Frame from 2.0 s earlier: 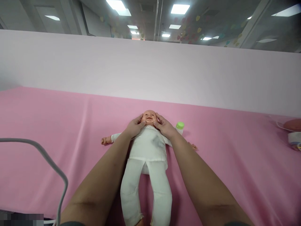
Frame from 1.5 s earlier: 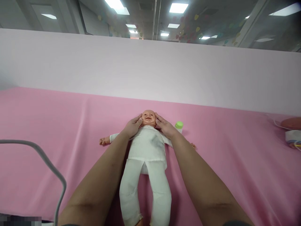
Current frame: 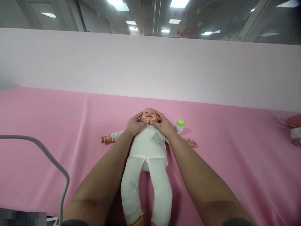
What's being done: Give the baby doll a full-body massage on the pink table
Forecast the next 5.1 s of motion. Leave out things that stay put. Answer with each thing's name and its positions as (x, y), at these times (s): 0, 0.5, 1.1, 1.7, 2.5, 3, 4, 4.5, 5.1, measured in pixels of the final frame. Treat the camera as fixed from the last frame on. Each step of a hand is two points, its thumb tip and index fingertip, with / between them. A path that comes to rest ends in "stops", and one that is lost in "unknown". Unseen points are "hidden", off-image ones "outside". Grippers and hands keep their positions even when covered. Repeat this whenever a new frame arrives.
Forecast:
left hand: (148, 122)/(143, 112) (149, 122)/(144, 113) (143, 117)/(142, 112) (149, 122)/(144, 113) (144, 117)/(143, 113) (149, 122)/(143, 113) (143, 117)/(143, 113) (148, 121)/(143, 113) (143, 117)/(142, 112)
right hand: (150, 122)/(156, 111) (148, 123)/(156, 111) (155, 116)/(155, 110) (148, 122)/(155, 110) (156, 116)/(155, 110) (149, 123)/(155, 110) (152, 118)/(155, 111) (150, 121)/(156, 110) (154, 117)/(155, 110)

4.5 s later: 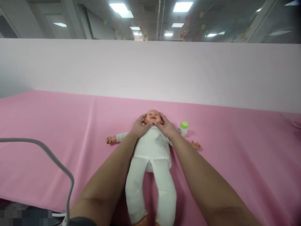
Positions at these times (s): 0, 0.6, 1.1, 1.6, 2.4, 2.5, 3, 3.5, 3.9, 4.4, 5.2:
baby doll in white outfit: (151, 151) (152, 152) (152, 152) (151, 151) (151, 152) (151, 152) (151, 151) (150, 151) (151, 152) (151, 151) (153, 160)
left hand: (152, 123)/(147, 114) (148, 119)/(146, 114) (153, 124)/(147, 114) (148, 119)/(146, 114) (151, 123)/(145, 114) (151, 123)/(145, 114) (147, 118)/(145, 114) (149, 121)/(146, 114) (151, 124)/(145, 115) (145, 118)/(145, 115) (139, 123)/(141, 123)
right hand: (154, 122)/(160, 112) (158, 119)/(159, 112) (152, 124)/(159, 113) (156, 120)/(159, 112) (152, 124)/(159, 112) (151, 124)/(158, 112) (157, 119)/(158, 112) (157, 119)/(158, 113) (151, 124)/(158, 113) (158, 118)/(157, 113) (165, 123)/(163, 120)

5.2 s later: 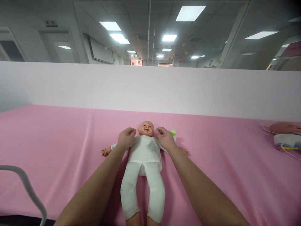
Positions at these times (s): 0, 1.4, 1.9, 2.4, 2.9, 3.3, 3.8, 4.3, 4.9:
right hand: (157, 131)/(156, 129) (163, 138)/(164, 126) (126, 182)/(132, 147) (123, 193)/(127, 154) (129, 177)/(133, 145) (126, 189)/(128, 153) (129, 171)/(134, 141) (125, 193)/(127, 149) (147, 173)/(142, 154)

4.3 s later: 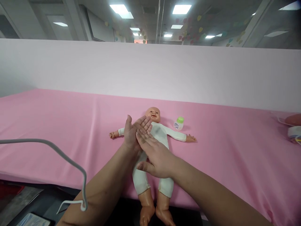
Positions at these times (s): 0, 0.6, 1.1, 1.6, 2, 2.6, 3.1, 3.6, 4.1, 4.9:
left hand: (128, 115)/(146, 115) (149, 131)/(147, 121) (148, 138)/(148, 125) (150, 141)/(151, 131) (155, 149)/(161, 139) (147, 129)/(148, 123) (147, 130)/(147, 122) (146, 130)/(148, 122) (148, 149)/(157, 143) (144, 127)/(144, 123)
right hand: (135, 171)/(135, 133) (154, 155)/(149, 138) (152, 144)/(151, 129) (159, 135)/(160, 127) (158, 135)/(160, 126) (160, 135)/(161, 126) (152, 168)/(146, 141) (156, 133)/(159, 126) stops

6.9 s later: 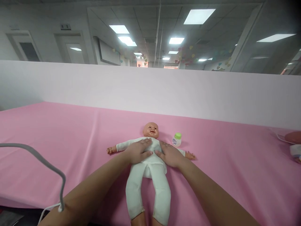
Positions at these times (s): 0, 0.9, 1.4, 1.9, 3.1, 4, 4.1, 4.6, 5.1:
left hand: (153, 154)/(153, 142) (147, 147)/(145, 139) (144, 146)/(143, 138) (117, 150)/(118, 149) (118, 142)/(118, 140) (118, 143)/(118, 140) (119, 142)/(118, 141) (117, 142)/(118, 140) (120, 141)/(118, 142)
right hand: (155, 151)/(157, 141) (148, 174)/(145, 151) (159, 148)/(162, 149) (186, 160)/(185, 160) (186, 150)/(185, 149) (187, 148)/(188, 149) (187, 148)/(188, 150) (187, 147)/(186, 146) (186, 148)/(187, 150)

